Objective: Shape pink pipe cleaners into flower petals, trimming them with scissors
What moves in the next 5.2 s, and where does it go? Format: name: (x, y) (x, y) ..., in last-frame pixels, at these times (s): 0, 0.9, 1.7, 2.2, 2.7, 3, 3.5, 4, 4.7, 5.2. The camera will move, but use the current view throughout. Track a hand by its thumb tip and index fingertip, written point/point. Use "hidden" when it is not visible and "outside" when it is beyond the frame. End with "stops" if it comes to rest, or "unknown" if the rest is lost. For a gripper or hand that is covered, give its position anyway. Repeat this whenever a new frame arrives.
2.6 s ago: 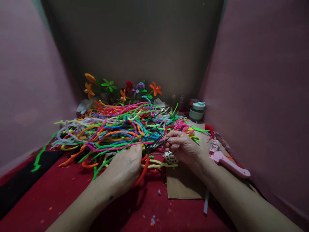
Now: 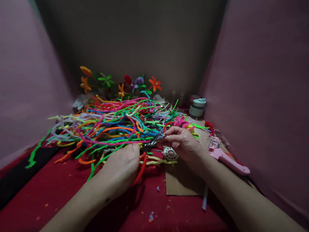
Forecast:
red and yellow handled scissors: (144, 149) (146, 151) (146, 152) (140, 138) (145, 132) (145, 133) (143, 142) (147, 144) stops
pink pipe cleaner: (128, 143) (131, 145) (131, 147) (145, 147) (151, 145) (151, 147) (149, 144) (160, 138) (152, 146) (152, 146)
left hand: (137, 157)/(137, 158) (138, 161)/(141, 158) (134, 161)/(140, 158) (146, 152)/(144, 154) (160, 147)/(153, 145) (161, 147)/(153, 145) (138, 151)/(138, 152) (139, 153)/(140, 154) (133, 151)/(135, 152) (133, 152)/(135, 155)
right hand: (165, 138)/(169, 135) (166, 141)/(169, 136) (167, 140)/(169, 135) (166, 139)/(169, 134) (161, 143)/(160, 138) (160, 142)/(159, 141) (164, 134)/(164, 135) (164, 137)/(162, 137) (164, 140)/(161, 139) (164, 141)/(162, 140)

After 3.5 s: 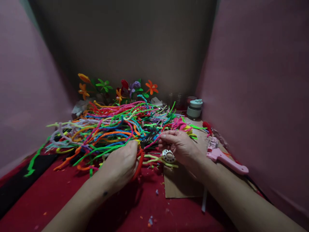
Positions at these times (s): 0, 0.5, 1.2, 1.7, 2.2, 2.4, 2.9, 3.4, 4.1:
pink pipe cleaner: (147, 147) (157, 141) (150, 149) (149, 149) (146, 156) (152, 152) (149, 150) (145, 150) (148, 150)
right hand: (161, 136)/(161, 138) (161, 140)/(159, 139) (161, 143)/(158, 141) (161, 143)/(159, 142) (161, 141)/(160, 140) (158, 143)/(158, 141) (157, 144)/(154, 146) (160, 139)/(159, 140) (160, 142)/(159, 141)

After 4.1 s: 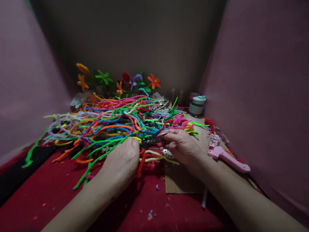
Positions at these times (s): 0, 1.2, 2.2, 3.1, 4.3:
red and yellow handled scissors: (144, 144) (138, 135) (145, 140) (140, 138) (143, 141)
left hand: (135, 151)/(137, 153) (149, 147)/(145, 146) (149, 152)/(147, 154) (152, 148)/(146, 147) (137, 151)/(140, 150)
right hand: (162, 137)/(161, 136) (161, 138)/(162, 137) (159, 141)/(158, 143) (159, 138)/(158, 141) (162, 134)/(163, 135)

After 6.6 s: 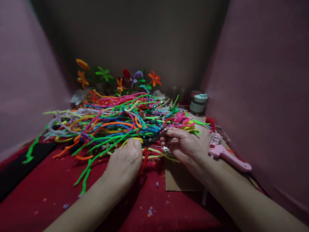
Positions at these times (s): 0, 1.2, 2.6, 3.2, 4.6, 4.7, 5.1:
red and yellow handled scissors: (146, 142) (147, 146) (146, 144) (147, 144) (146, 141) (146, 142) (141, 138)
pink pipe cleaner: (152, 144) (152, 154) (149, 157) (149, 159) (141, 179) (140, 180) (131, 181)
left hand: (133, 151)/(136, 154) (141, 157)/(141, 156) (139, 155)/(140, 155) (136, 155)/(140, 154) (159, 157)/(155, 156) (158, 157)/(153, 157) (152, 150)/(140, 157)
right hand: (166, 134)/(168, 133) (160, 135)/(161, 136) (160, 134)/(162, 137) (160, 137)/(161, 139) (161, 133)/(162, 134) (162, 132)/(162, 134) (165, 128)/(165, 128)

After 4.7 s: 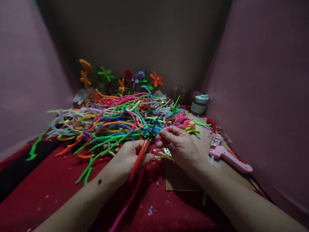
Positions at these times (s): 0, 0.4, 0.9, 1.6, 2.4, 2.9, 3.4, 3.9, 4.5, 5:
red and yellow handled scissors: (147, 141) (142, 137) (144, 139) (145, 140) (147, 142) (146, 144) (148, 144) (146, 142) (136, 134) (137, 135)
pink pipe cleaner: (141, 179) (132, 180) (131, 180) (131, 181) (157, 137) (160, 132) (161, 133) (161, 132) (151, 142) (152, 141)
left hand: (159, 156)/(154, 156) (153, 150)/(141, 156) (150, 153)/(145, 156) (142, 154)/(141, 156) (138, 153)/(140, 154) (141, 154)/(140, 156) (139, 153)/(141, 155) (141, 151)/(141, 155) (150, 145)/(141, 156) (148, 146)/(141, 157)
right hand: (163, 132)/(163, 134) (166, 128)/(166, 128) (160, 136)/(160, 136) (160, 135)/(162, 135) (165, 132)/(166, 131) (164, 133)/(167, 131) (165, 132)/(168, 130) (166, 131)/(169, 130) (161, 135)/(160, 133) (158, 137)/(157, 137)

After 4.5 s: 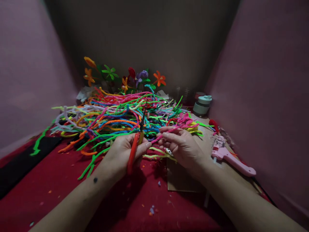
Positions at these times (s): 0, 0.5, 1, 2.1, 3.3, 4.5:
red and yellow handled scissors: (140, 133) (141, 134) (143, 134) (142, 135) (148, 140) (140, 132)
pink pipe cleaner: (154, 141) (155, 140) (156, 143) (155, 140) (164, 133) (154, 139)
left hand: (153, 144)/(144, 155) (151, 145)/(144, 155) (153, 146)/(146, 159) (157, 148)/(151, 146) (139, 147)/(141, 149) (146, 145)/(144, 144)
right hand: (164, 134)/(163, 132) (161, 137)/(160, 137) (159, 140)/(158, 145) (165, 132)/(162, 136) (166, 135)/(164, 135) (170, 132)/(167, 133)

